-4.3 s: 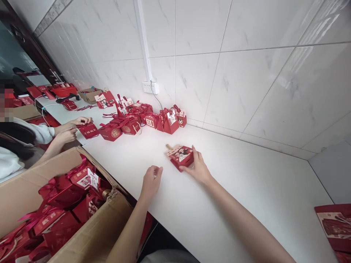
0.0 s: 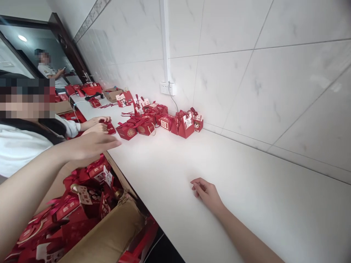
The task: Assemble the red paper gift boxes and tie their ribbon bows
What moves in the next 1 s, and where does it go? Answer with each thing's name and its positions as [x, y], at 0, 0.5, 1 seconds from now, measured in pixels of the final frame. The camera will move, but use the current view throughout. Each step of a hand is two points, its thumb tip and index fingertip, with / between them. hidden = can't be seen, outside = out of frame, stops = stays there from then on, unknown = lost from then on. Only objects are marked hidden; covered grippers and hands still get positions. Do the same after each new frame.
red gift box with white illustrated tag: [186, 126] [187, 122] [196, 134]
right hand: [195, 183]/[192, 185] [194, 180]/[190, 184] [196, 174]/[192, 176]

